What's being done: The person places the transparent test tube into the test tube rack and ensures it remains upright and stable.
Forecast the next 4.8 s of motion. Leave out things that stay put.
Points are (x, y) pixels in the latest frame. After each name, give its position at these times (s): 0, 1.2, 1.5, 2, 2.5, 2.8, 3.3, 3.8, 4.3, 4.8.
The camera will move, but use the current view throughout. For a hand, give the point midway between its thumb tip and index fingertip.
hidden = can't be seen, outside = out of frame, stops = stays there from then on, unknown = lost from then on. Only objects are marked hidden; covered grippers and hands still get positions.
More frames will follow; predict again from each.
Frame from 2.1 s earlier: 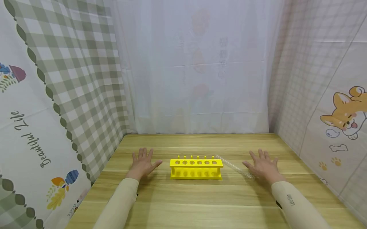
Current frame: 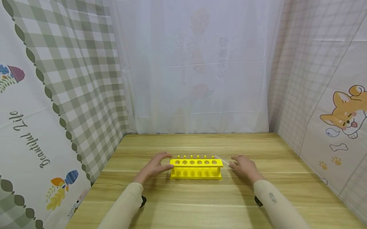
transparent test tube: (233, 165) (231, 164) (227, 159) (224, 148) (225, 139) (225, 135) (224, 133) (218, 134) (217, 138) (217, 142)
right hand: (235, 162) (234, 164) (231, 159) (230, 149) (231, 142) (229, 139) (227, 137) (222, 140) (220, 144) (220, 148)

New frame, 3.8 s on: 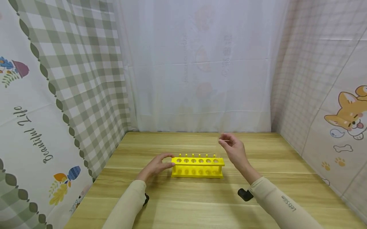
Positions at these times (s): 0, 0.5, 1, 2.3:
transparent test tube: (221, 133) (220, 137) (219, 141) (217, 154)
right hand: (224, 139) (222, 143) (222, 147) (220, 156)

